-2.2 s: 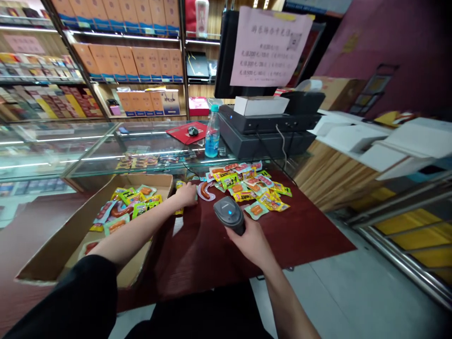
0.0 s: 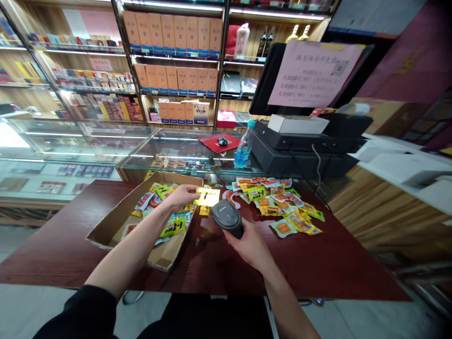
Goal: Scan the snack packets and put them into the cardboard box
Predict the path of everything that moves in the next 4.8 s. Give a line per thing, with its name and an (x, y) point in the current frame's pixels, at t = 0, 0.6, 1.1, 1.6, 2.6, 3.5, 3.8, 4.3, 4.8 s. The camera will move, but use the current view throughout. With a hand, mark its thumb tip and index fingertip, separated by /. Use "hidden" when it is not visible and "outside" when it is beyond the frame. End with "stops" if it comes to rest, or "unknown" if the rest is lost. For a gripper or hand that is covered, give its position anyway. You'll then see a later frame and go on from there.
gray handheld barcode scanner: (227, 217) (223, 214) (248, 218) (268, 229) (234, 216) (233, 215) (226, 214) (221, 213) (263, 221)
lime green snack packet: (207, 196) (157, 193) hidden hidden hidden hidden hidden hidden hidden
long yellow snack packet: (205, 209) (205, 209) (205, 209) (217, 193) (203, 195) (204, 197) (183, 185) (127, 227) (127, 227)
left hand: (204, 197)/(206, 195) (159, 185)/(158, 180) (216, 195)/(214, 192) (219, 205)/(220, 202) (196, 201)/(197, 195) (195, 200)/(196, 197) (174, 192)/(175, 188) (156, 195)/(157, 190) (231, 204)/(230, 200)
right hand: (226, 231)/(224, 223) (222, 227)/(220, 220) (246, 231)/(245, 226) (268, 242)/(266, 231) (232, 230)/(231, 224) (230, 227)/(230, 222) (225, 226)/(224, 220) (220, 226)/(220, 220) (260, 232)/(260, 227)

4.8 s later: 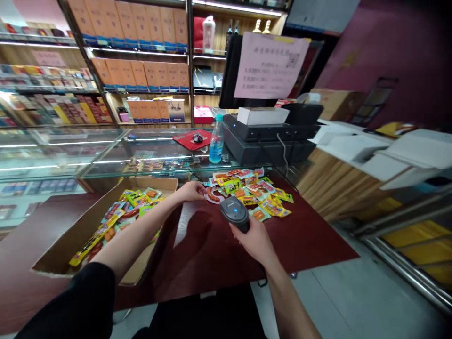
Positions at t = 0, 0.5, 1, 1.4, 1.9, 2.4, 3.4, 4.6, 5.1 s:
gray handheld barcode scanner: (235, 213) (246, 216) (230, 213) (214, 208) (216, 208) (209, 208) (233, 213) (245, 208) (224, 197)
shallow cardboard box: (117, 229) (117, 229) (117, 229) (117, 229) (117, 229) (117, 229) (123, 230) (165, 218) (165, 218)
curved red sausage packet: (213, 196) (217, 200) (203, 193) (190, 185) (191, 190) (175, 179) (177, 189) stops
lime green snack packet: (232, 186) (232, 186) (232, 186) (232, 186) (232, 186) (232, 186) (232, 186) (217, 181) (207, 178)
left hand: (207, 200)/(206, 196) (216, 206)/(215, 199) (199, 193)/(200, 191) (182, 186)/(184, 180) (183, 190)/(185, 184) (165, 181)/(167, 175) (182, 200)/(185, 193) (225, 181)/(220, 178) (204, 177)/(203, 177)
right hand: (233, 224)/(234, 219) (244, 227)/(245, 223) (228, 224)/(229, 219) (212, 221)/(213, 213) (213, 220)/(214, 212) (207, 220)/(209, 214) (231, 224)/(232, 220) (243, 218)/(243, 212) (221, 208)/(222, 203)

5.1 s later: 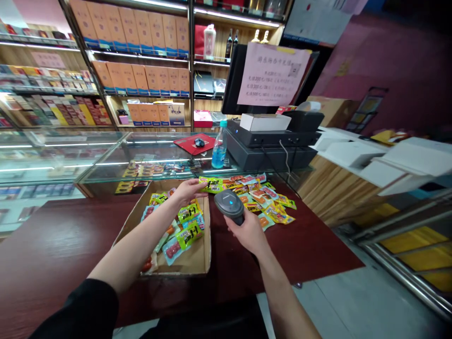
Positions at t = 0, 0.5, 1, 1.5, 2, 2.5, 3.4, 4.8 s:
gray handheld barcode scanner: (230, 205) (233, 207) (234, 207) (242, 202) (275, 207) (284, 213) (232, 207) (229, 207)
lime green snack packet: (211, 185) (213, 188) (198, 181) (159, 199) (159, 199) (159, 199) hidden hidden
long yellow sausage packet: hidden hidden hidden hidden (246, 202) (251, 206) (195, 191) (182, 181)
left hand: (209, 184)/(207, 184) (211, 187)/(209, 186) (200, 180)/(195, 179) (181, 184)/(177, 181) (237, 197)/(236, 195) (245, 212)/(246, 206) (182, 196)/(185, 192) (167, 189)/(170, 185)
right hand: (227, 216)/(228, 210) (231, 217)/(232, 212) (231, 218)/(233, 215) (238, 213)/(242, 214) (269, 218)/(273, 219) (279, 223)/(281, 226) (230, 218)/(230, 214) (227, 217)/(228, 212)

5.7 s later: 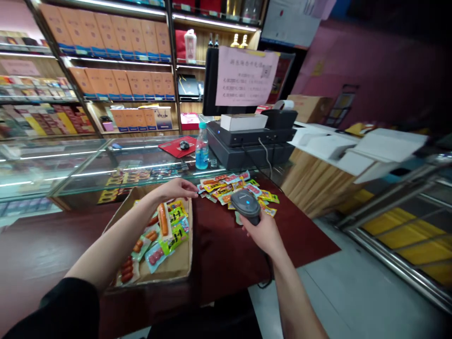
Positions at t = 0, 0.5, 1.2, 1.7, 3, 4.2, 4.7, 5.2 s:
gray handheld barcode scanner: (246, 204) (282, 218) (253, 209) (209, 210) (207, 211) (281, 221) (288, 225) (234, 209)
lime green snack packet: hidden (243, 218) (214, 197) (188, 189) (163, 188) (147, 206) stops
small yellow snack packet: hidden hidden hidden (256, 218) (256, 218) (256, 218) (252, 217) (203, 192)
left hand: (199, 197)/(199, 194) (244, 223)/(246, 215) (217, 200)/(214, 200) (182, 190)/(181, 190) (154, 190)/(152, 189) (259, 213)/(257, 210) (254, 222)/(254, 213) (207, 190)/(200, 186)
right hand: (242, 216)/(245, 217) (276, 227)/(278, 230) (248, 221)/(251, 220) (207, 222)/(208, 216) (205, 222)/(206, 216) (277, 232)/(277, 230) (283, 234)/(284, 234) (233, 220)/(234, 214)

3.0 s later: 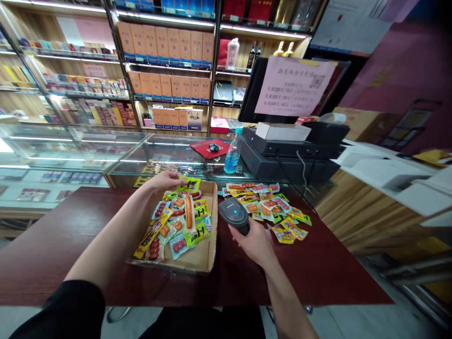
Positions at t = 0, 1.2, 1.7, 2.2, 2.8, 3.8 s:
gray handheld barcode scanner: (234, 215) (317, 245) (326, 251) (264, 219) (232, 214) (225, 211)
lime green snack packet: (189, 185) (175, 199) stops
small yellow snack packet: (283, 234) (283, 234) (278, 233) (231, 196) (210, 191) (181, 194)
left hand: (188, 185)/(185, 183) (288, 230)/(286, 227) (280, 239)/(280, 229) (236, 195)/(228, 189) (212, 189)/(205, 185) (183, 188)/(178, 185)
right hand: (232, 225)/(232, 220) (312, 256)/(311, 253) (319, 260)/(318, 260) (261, 230)/(261, 225) (231, 226)/(230, 220) (222, 224)/(222, 218)

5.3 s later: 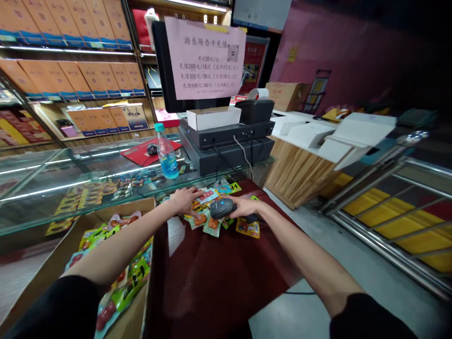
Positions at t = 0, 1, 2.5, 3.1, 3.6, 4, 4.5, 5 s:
gray handheld barcode scanner: (225, 208) (207, 232) (202, 237) (192, 250) (193, 250) (193, 250) (182, 249) (195, 242)
blue snack packet: hidden hidden (188, 225) (166, 225) (166, 225) (168, 225) (108, 228) (68, 279)
left hand: (200, 219)/(205, 193) (182, 233)/(187, 224) (177, 230)/(175, 227) (163, 221)/(161, 217) (163, 232)/(167, 221) (164, 233)/(167, 221) (103, 234)/(110, 220) (117, 241)/(124, 231)
right hand: (232, 218)/(220, 202) (210, 253)/(208, 241) (193, 238)/(193, 229) (183, 270)/(187, 256) (185, 269)/(187, 254) (184, 271)/(187, 256) (173, 269)/(181, 268) (183, 260)/(192, 259)

